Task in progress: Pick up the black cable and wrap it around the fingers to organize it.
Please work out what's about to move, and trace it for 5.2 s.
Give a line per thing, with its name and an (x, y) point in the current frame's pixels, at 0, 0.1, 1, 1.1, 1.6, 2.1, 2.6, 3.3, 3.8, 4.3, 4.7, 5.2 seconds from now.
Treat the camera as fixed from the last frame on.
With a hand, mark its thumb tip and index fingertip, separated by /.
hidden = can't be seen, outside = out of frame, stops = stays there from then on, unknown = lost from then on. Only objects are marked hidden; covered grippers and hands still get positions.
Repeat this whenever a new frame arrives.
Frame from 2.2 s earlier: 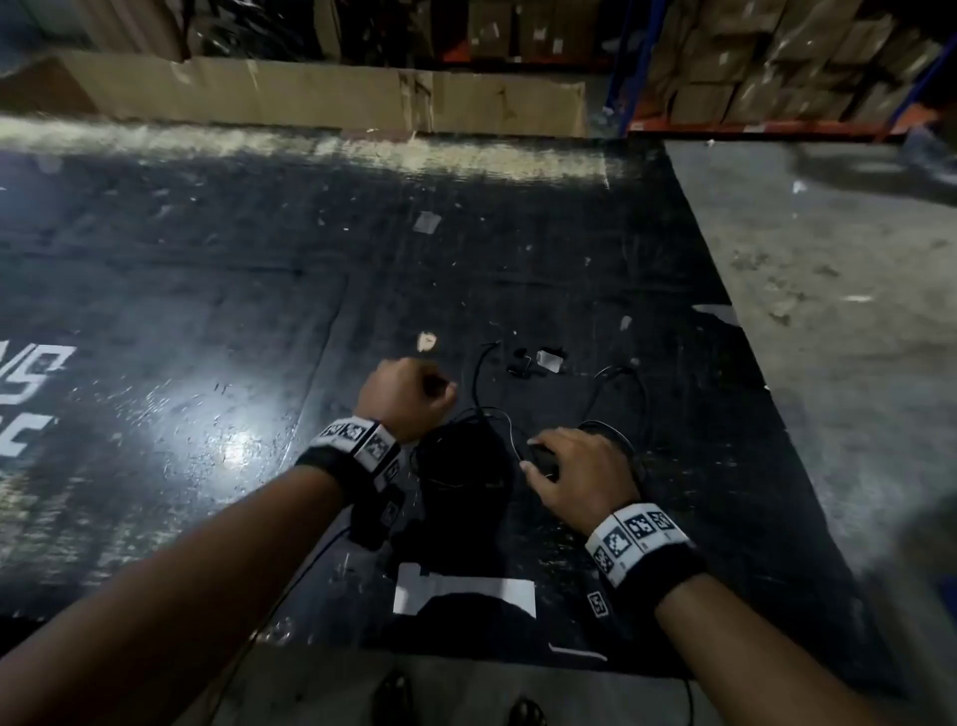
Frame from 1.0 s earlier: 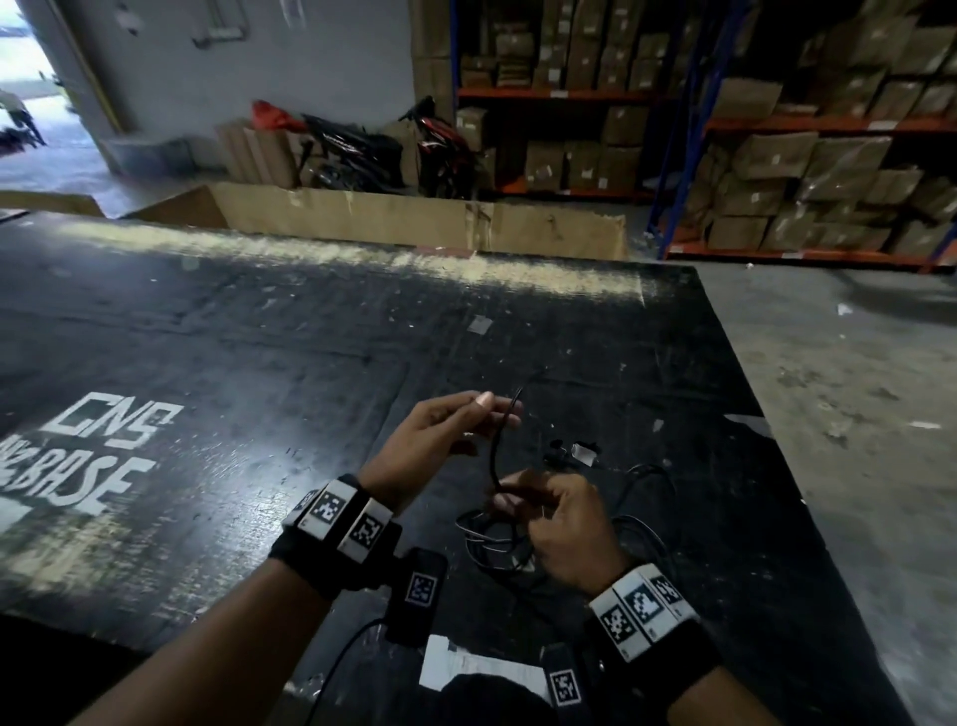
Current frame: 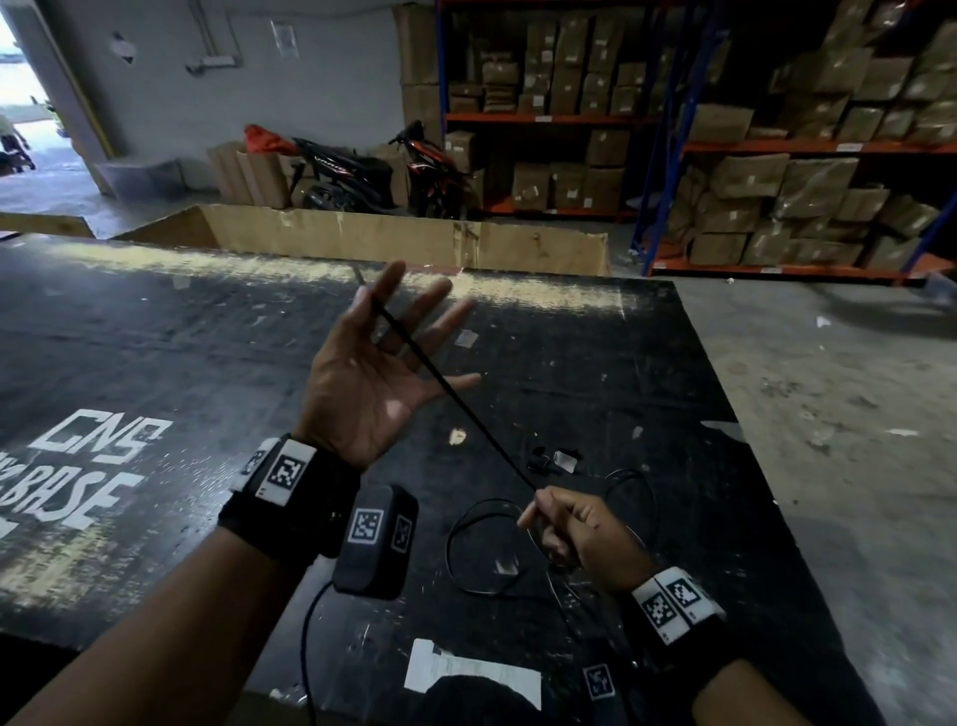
black cable: (501, 494) (502, 492) (501, 526) (494, 509) (495, 478) (500, 509) (480, 433) (505, 497) (480, 424) (523, 507) (508, 508) (495, 462)
left hand: (373, 300)/(411, 276) (357, 280)/(392, 252) (490, 429)/(522, 421) (466, 394)/(497, 375) (445, 318)/(490, 293) (503, 458)/(535, 451) (451, 350)/(487, 332) (509, 459)/(544, 455) (449, 349)/(485, 327) (540, 486)/(572, 502) (524, 484)/(546, 505) (495, 427)/(524, 429)
right hand: (539, 488)/(522, 524) (541, 500)/(527, 531) (526, 429)/(511, 458) (525, 452)/(495, 479) (544, 478)/(536, 514) (521, 401)/(526, 433) (517, 490)/(502, 530) (525, 401)/(543, 431) (526, 490)/(498, 508) (541, 431)/(553, 456) (531, 431)/(545, 446) (550, 466)/(540, 488)

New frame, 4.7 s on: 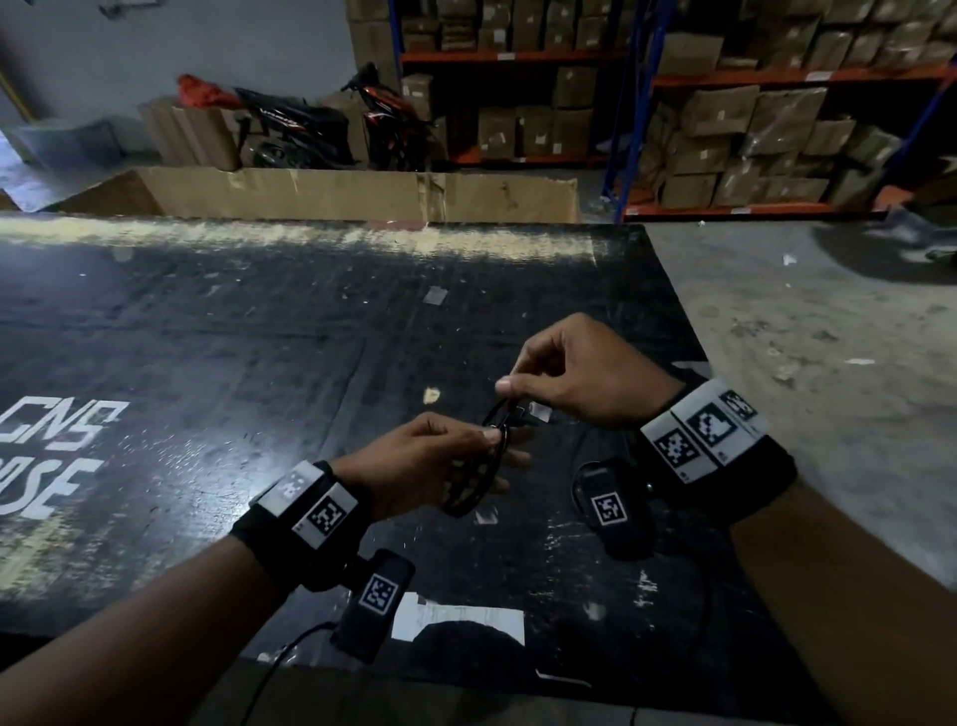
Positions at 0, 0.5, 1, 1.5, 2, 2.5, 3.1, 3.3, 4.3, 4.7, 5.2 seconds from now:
black cable: (478, 461) (463, 416) (461, 394) (492, 444) (468, 462) (465, 380) (482, 465) (485, 479) (460, 370) (498, 488) (459, 440)
left hand: (494, 436)/(518, 455) (460, 381)/(491, 380) (443, 343)/(486, 340) (498, 390)/(545, 400) (476, 422)/(511, 431) (449, 323)/(487, 312) (489, 420)/(529, 428) (487, 438)/(517, 454) (431, 315)/(479, 305) (507, 449)/(540, 457) (470, 394)/(481, 437)
right hand: (496, 381)/(512, 395) (519, 415)/(510, 438) (515, 474)/(492, 503) (512, 436)/(515, 453) (507, 390)/(512, 420) (510, 467)/(480, 487) (517, 398)/(532, 431) (500, 373)/(522, 410) (505, 465)/(509, 507) (504, 424)/(530, 442) (517, 393)/(507, 407)

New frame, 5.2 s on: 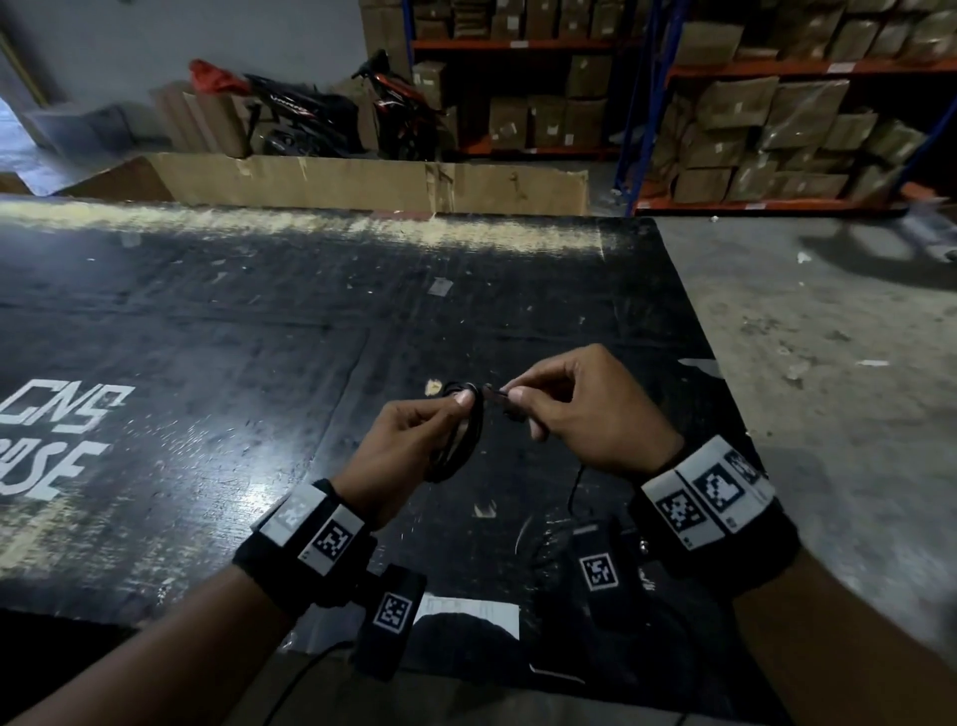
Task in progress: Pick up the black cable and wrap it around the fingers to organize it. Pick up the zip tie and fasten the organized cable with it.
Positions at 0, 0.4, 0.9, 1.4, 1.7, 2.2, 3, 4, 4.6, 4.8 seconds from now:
black cable: (456, 433) (454, 374) (478, 433) (476, 454) (464, 399) (446, 365) (475, 446) (486, 444) (532, 518) (537, 508)
left hand: (468, 387)/(479, 431) (431, 326)/(462, 312) (472, 383)/(522, 378) (490, 408)/(513, 424) (446, 352)/(481, 343) (417, 315)/(464, 301) (486, 390)/(503, 424) (492, 406)/(515, 431) (520, 456)/(525, 503) (519, 456)/(525, 497)
right hand: (516, 387)/(505, 401) (499, 452)/(474, 455) (512, 456)/(527, 464) (500, 392)/(514, 403) (515, 406)/(486, 418) (524, 459)/(517, 484) (488, 384)/(497, 393) (531, 439)/(511, 384) (550, 476)/(548, 452) (555, 469)/(556, 441)

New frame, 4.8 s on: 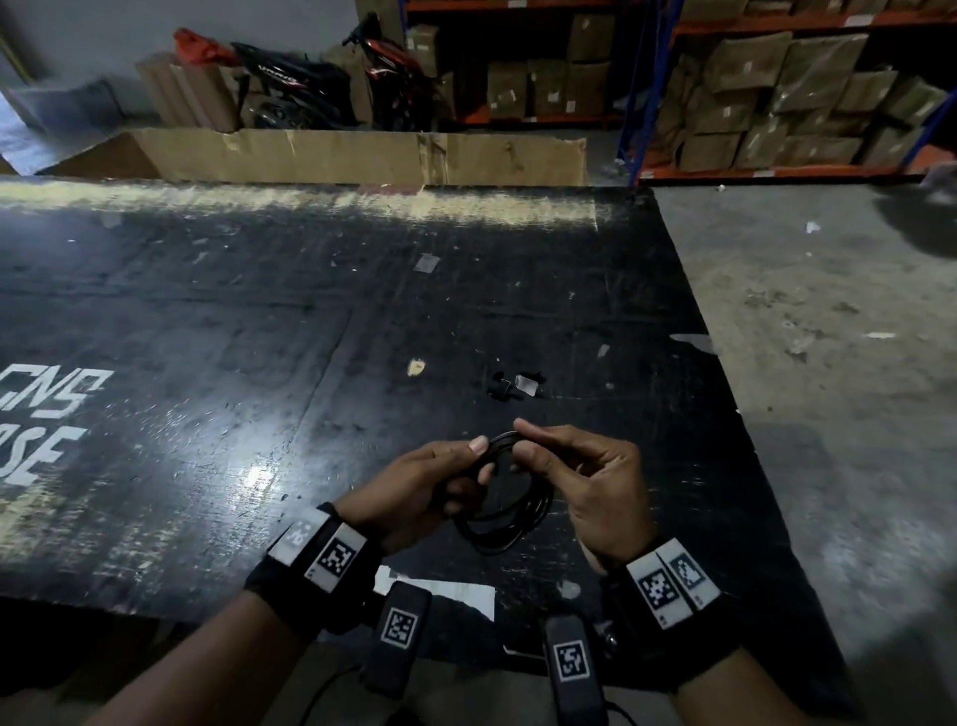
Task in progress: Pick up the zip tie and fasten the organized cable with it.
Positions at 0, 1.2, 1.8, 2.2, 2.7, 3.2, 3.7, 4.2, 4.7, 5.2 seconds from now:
black cable: (502, 494) (417, 391) (421, 351) (436, 346) (442, 343) (426, 347) (428, 362) (441, 368) (438, 350) (432, 323)
black tie with white backing: (526, 385) (543, 388) (458, 379) (452, 344) (445, 328) (447, 327) (452, 331) (457, 362) (440, 310) (392, 306)
left hand: (484, 440)/(489, 483) (403, 363)/(404, 389) (410, 328)/(409, 363) (424, 339)/(432, 354) (423, 338)/(422, 349) (417, 332)/(438, 319) (424, 336)/(447, 329) (436, 360)/(455, 367) (411, 313)/(440, 337) (394, 320)/(423, 312)
right hand: (522, 453)/(523, 425) (544, 375)/(533, 374) (460, 377)/(465, 375) (446, 354)/(449, 350) (447, 344)/(458, 335) (440, 345)/(448, 341) (457, 347)/(453, 337) (459, 363)/(463, 355) (457, 320)/(490, 288) (454, 331)/(449, 337)

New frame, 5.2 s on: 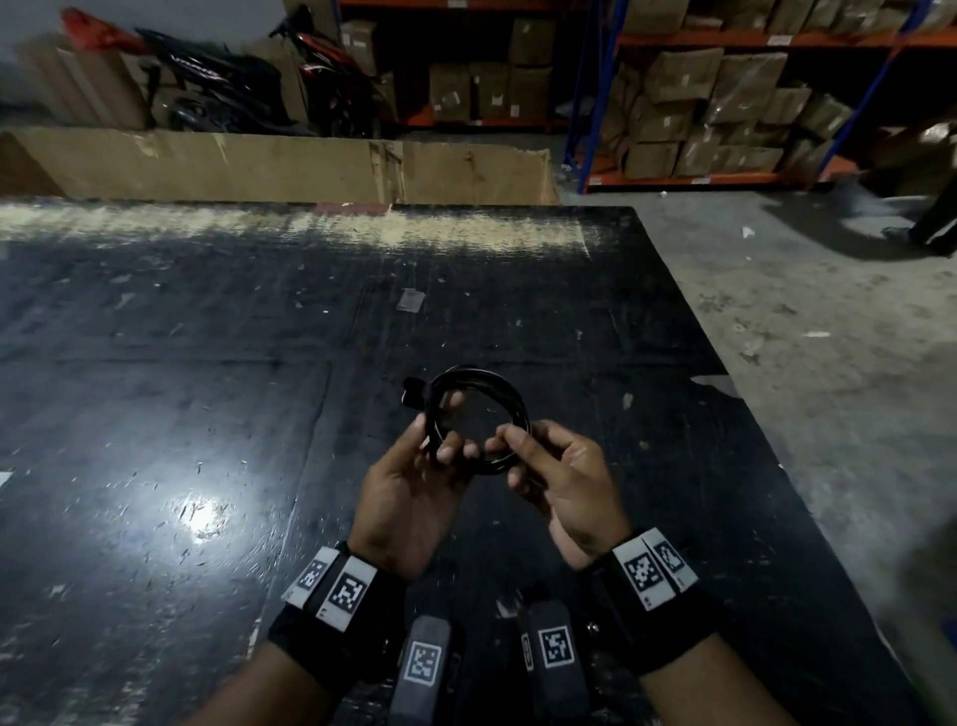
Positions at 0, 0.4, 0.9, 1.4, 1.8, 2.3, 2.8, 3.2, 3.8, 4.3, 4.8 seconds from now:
black cable: (477, 419) (473, 545) (445, 508) (450, 469) (448, 464) (458, 446) (482, 450) (487, 452) (482, 486) (505, 476) (503, 447)
black tie with white backing: (416, 392) (432, 567) (416, 565) (451, 526) (447, 519) (453, 505) (491, 514) (484, 515) (435, 530) (448, 537) (471, 517)
black tie: (523, 455) (523, 455) (523, 455) (515, 440) (502, 435) (474, 455) (478, 404) (494, 397) (504, 436) (543, 427) (535, 394)
left hand: (426, 417)/(462, 403) (479, 485)/(481, 465) (441, 457)/(463, 488) (425, 432)/(429, 451) (423, 429)/(428, 449) (440, 411)/(443, 430) (466, 413)/(467, 414) (479, 419)/(495, 409) (483, 444)/(502, 447) (475, 436)/(497, 462) (462, 417)/(485, 439)
right hand: (508, 431)/(501, 436) (493, 525)/(497, 530) (542, 452)/(550, 446) (516, 460)/(524, 454) (520, 458)/(528, 412) (495, 475)/(496, 470) (510, 440)/(504, 445) (499, 448)/(501, 441) (508, 444)/(515, 437) (535, 428)/(551, 424) (554, 409)/(559, 389)

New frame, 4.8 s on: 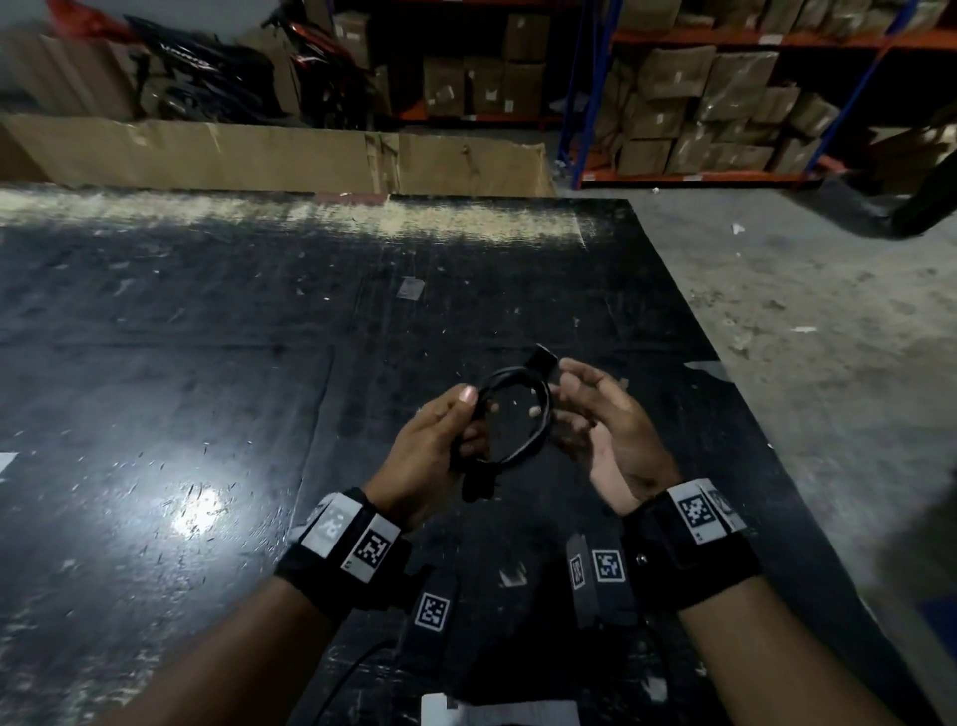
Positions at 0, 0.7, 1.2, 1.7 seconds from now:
black cable: (508, 418) (505, 408) (504, 443) (512, 473)
black tie with white backing: (478, 484) (503, 486) (518, 487) (526, 506)
black tie: (541, 362) (523, 347) (542, 396) (536, 439)
left hand: (469, 390)/(491, 410) (471, 384)/(487, 413) (493, 422)/(494, 426) (478, 472)/(477, 459)
right hand: (558, 379)/(561, 364) (492, 452)/(495, 448) (526, 441)/(531, 434) (533, 464)/(542, 469)

